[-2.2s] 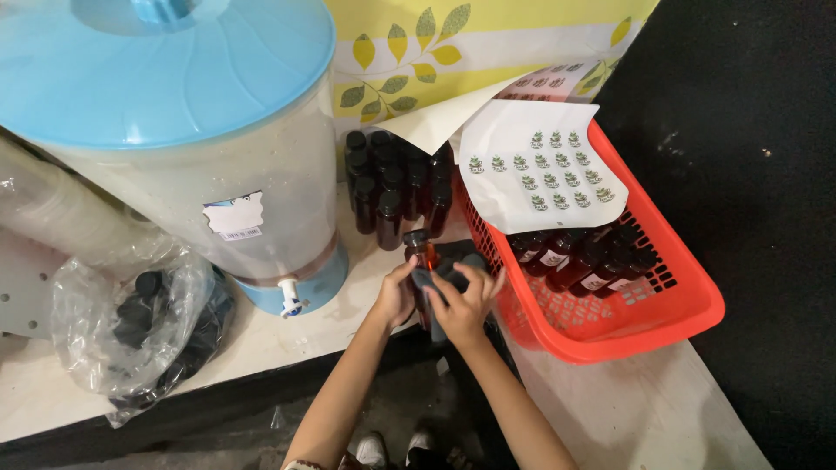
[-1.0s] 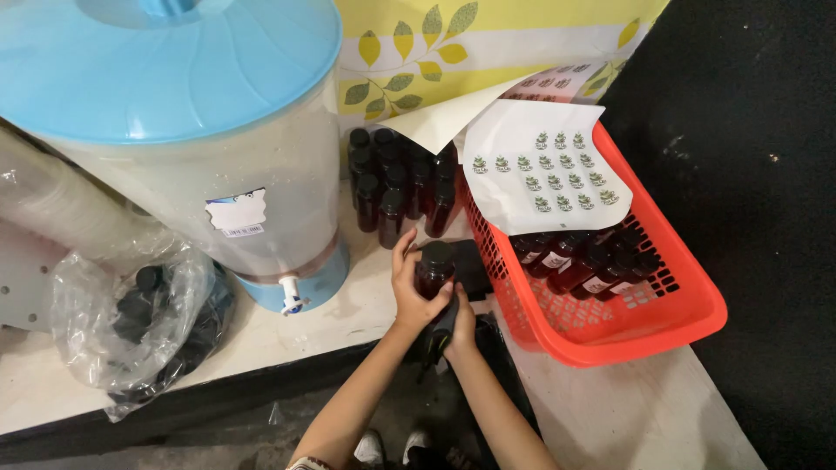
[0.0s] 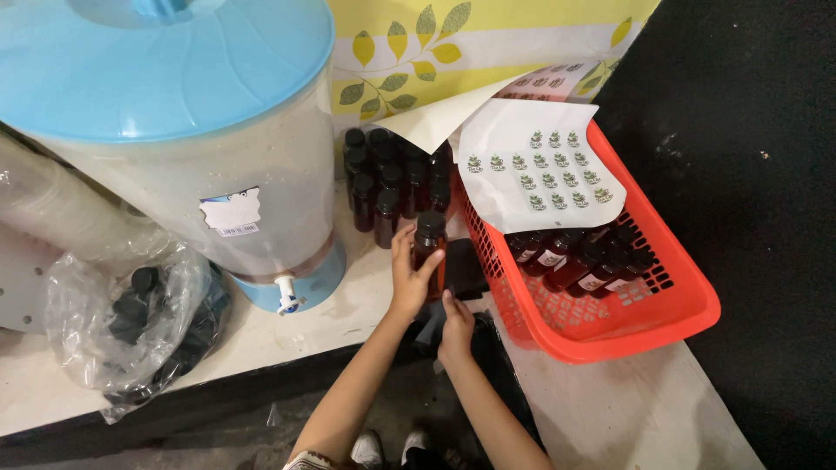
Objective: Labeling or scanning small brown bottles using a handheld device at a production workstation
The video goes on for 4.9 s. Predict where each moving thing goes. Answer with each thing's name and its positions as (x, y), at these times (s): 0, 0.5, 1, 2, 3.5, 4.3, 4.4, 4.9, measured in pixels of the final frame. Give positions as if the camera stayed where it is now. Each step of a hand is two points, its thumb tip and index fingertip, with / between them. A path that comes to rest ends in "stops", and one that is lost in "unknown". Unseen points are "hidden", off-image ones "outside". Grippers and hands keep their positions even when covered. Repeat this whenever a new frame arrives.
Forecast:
amber bottle with black cap: (430, 253) (420, 249) (427, 275) (421, 283) (436, 278) (424, 255) (418, 254) (424, 275)
dark grey cloth: (430, 321) (452, 294) (448, 260) (442, 270) (436, 342) (433, 327) (437, 313) (448, 281)
left hand: (442, 252)/(424, 240) (415, 238)/(416, 224) (421, 241)/(432, 247) (407, 249)/(431, 257) (463, 295)/(440, 261) (431, 255)/(421, 241) (418, 249)/(414, 234) (414, 248)/(432, 258)
right hand: (448, 291)/(444, 297) (433, 299)/(443, 289) (443, 256)/(447, 248) (435, 273)/(443, 259) (457, 281)/(442, 285) (449, 291)/(441, 300) (447, 297)/(444, 297) (430, 290)/(442, 272)

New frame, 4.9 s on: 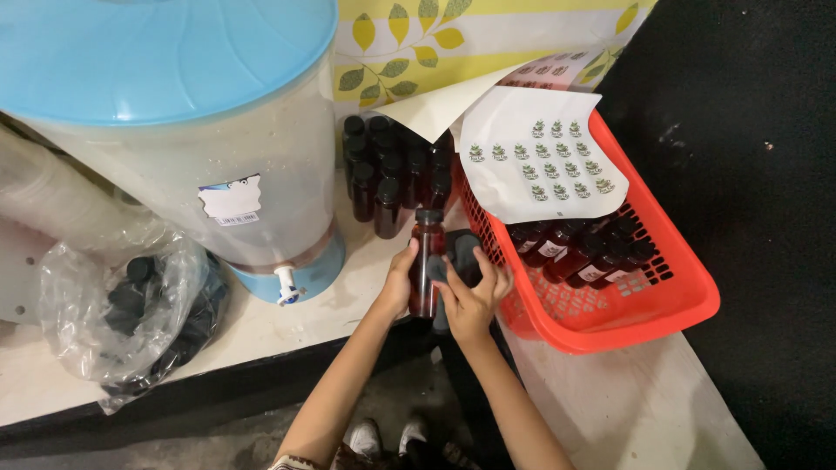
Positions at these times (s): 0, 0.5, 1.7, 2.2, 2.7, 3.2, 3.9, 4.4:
amber bottle with black cap: (426, 264) (432, 280) (443, 255) (423, 256) (431, 282) (436, 292) (426, 274) (426, 266)
dark grey cloth: (451, 270) (454, 255) (429, 332) (441, 286) (452, 259) (465, 254) (447, 259) (444, 281)
left hand: (417, 237)/(434, 247) (451, 275)/(450, 265) (459, 271)/(430, 242) (416, 237)/(433, 242) (445, 267)/(449, 272) (449, 286)/(451, 266) (441, 293)/(429, 268) (441, 272)/(428, 242)
right hand: (433, 279)/(445, 261) (456, 251)/(459, 241) (446, 281)/(437, 292) (429, 285)/(440, 274) (448, 261)/(457, 246) (479, 234)/(471, 234) (440, 271)/(449, 253) (449, 274)/(446, 268)

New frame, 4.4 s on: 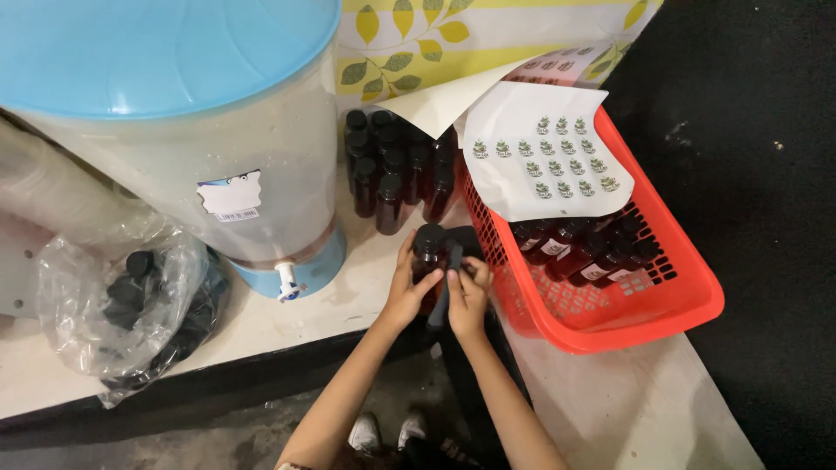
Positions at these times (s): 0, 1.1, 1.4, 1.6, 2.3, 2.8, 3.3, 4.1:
amber bottle with black cap: (428, 264) (451, 286) (445, 271) (434, 258) (444, 268) (438, 259) (437, 265) (428, 266)
dark grey cloth: (447, 279) (416, 333) (421, 334) (422, 324) (428, 332) (436, 329) (448, 281) (451, 284)
left hand: (444, 271)/(430, 240) (471, 306)/(440, 256) (462, 285)/(435, 257) (447, 267)/(428, 243) (456, 286)/(441, 250) (445, 265)/(432, 236) (434, 244)/(435, 228) (428, 244)/(435, 239)
right hand: (452, 272)/(448, 266) (452, 283)/(435, 287) (449, 290)/(436, 294) (450, 284)/(431, 281) (453, 291)/(437, 288) (459, 288)/(447, 290) (429, 292)/(433, 272) (443, 288)/(451, 277)

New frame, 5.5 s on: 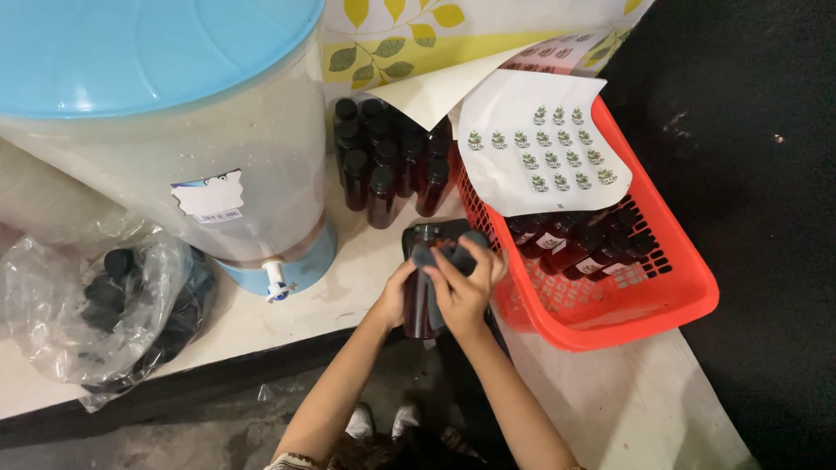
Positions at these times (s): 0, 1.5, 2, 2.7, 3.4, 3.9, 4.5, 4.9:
amber bottle with black cap: (422, 282) (425, 281) (416, 260) (423, 267) (426, 279) (411, 274) (400, 273) (410, 274)
dark grey cloth: (444, 261) (450, 267) (439, 269) (447, 263) (446, 267) (429, 305) (427, 290) (426, 301)
left hand: (418, 253)/(438, 260) (429, 288)/(433, 246) (403, 236)/(427, 247) (421, 253)/(435, 260) (415, 260)/(428, 249) (403, 254)/(415, 252) (380, 242)/(409, 249) (417, 245)/(423, 251)
right hand: (430, 267)/(436, 251) (446, 265)/(450, 250) (437, 270)/(441, 258) (431, 274)/(432, 259) (442, 264)/(449, 254) (410, 316)/(411, 302) (422, 292)/(429, 286) (400, 311)/(404, 297)

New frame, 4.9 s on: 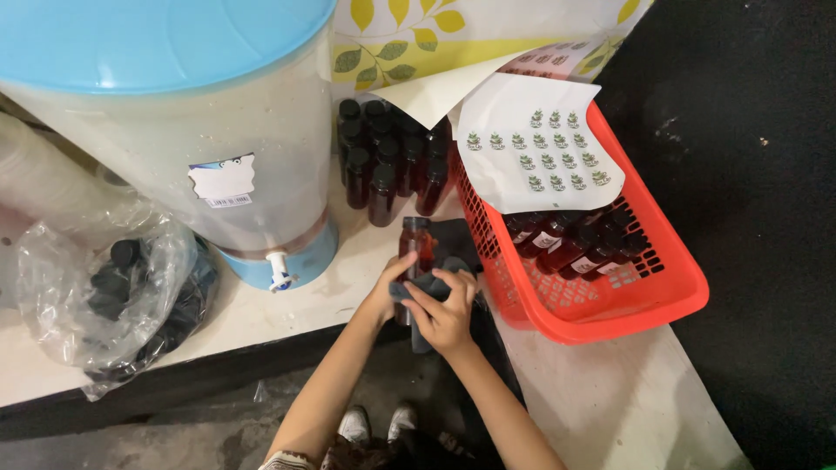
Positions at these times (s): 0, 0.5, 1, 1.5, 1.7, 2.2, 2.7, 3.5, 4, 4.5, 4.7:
dark grey cloth: (428, 290) (436, 265) (440, 263) (437, 273) (440, 279) (446, 251) (442, 253) (432, 291) (439, 269) (450, 252) (439, 281)
left hand: (420, 239)/(426, 246) (414, 256)/(429, 265) (416, 260)/(428, 267) (389, 229)/(421, 240) (417, 256)/(423, 261) (417, 255)/(430, 269) (439, 271)/(438, 255) (401, 244)/(413, 240) (407, 242)/(419, 241) (425, 250)/(438, 267) (409, 238)/(427, 255)
right hand: (403, 300)/(407, 285) (414, 272)/(418, 259) (443, 253)/(444, 249) (425, 282)/(429, 268) (420, 283)/(426, 269) (439, 251)/(444, 240) (438, 250)/(444, 237) (413, 303)/(418, 288) (426, 272)/(433, 256) (451, 248)/(458, 251) (438, 274)/(446, 276)

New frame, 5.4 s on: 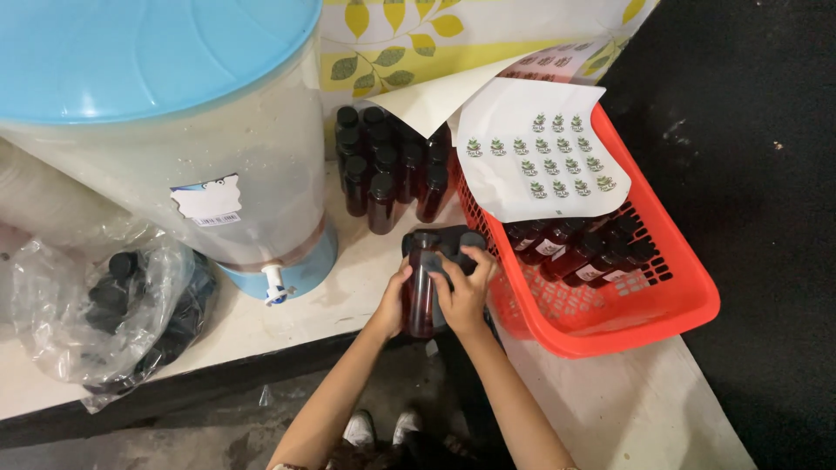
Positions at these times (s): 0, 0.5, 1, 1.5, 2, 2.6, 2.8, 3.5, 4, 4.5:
amber bottle with black cap: (421, 283) (422, 289) (415, 279) (417, 281) (425, 291) (441, 280) (444, 280) (430, 277) stops
dark grey cloth: (444, 265) (440, 269) (432, 292) (434, 298) (447, 292) (429, 342) (430, 346) (423, 350) (423, 345) (414, 347)
left hand: (409, 260)/(420, 245) (438, 278)/(435, 267) (415, 266)/(414, 257) (412, 257)/(420, 246) (442, 291)/(435, 258) (462, 298)/(436, 260) (464, 298)/(440, 261) (450, 292)/(424, 257) (448, 284)/(419, 248) (453, 290)/(425, 253)
right hand: (432, 271)/(437, 259) (443, 260)/(451, 265) (435, 278)/(442, 285) (420, 300)/(433, 298) (452, 280)/(453, 288) (452, 278)/(435, 278) (451, 281)/(435, 282) (437, 283)/(420, 287) (431, 287)/(415, 290) (430, 293)/(411, 297)

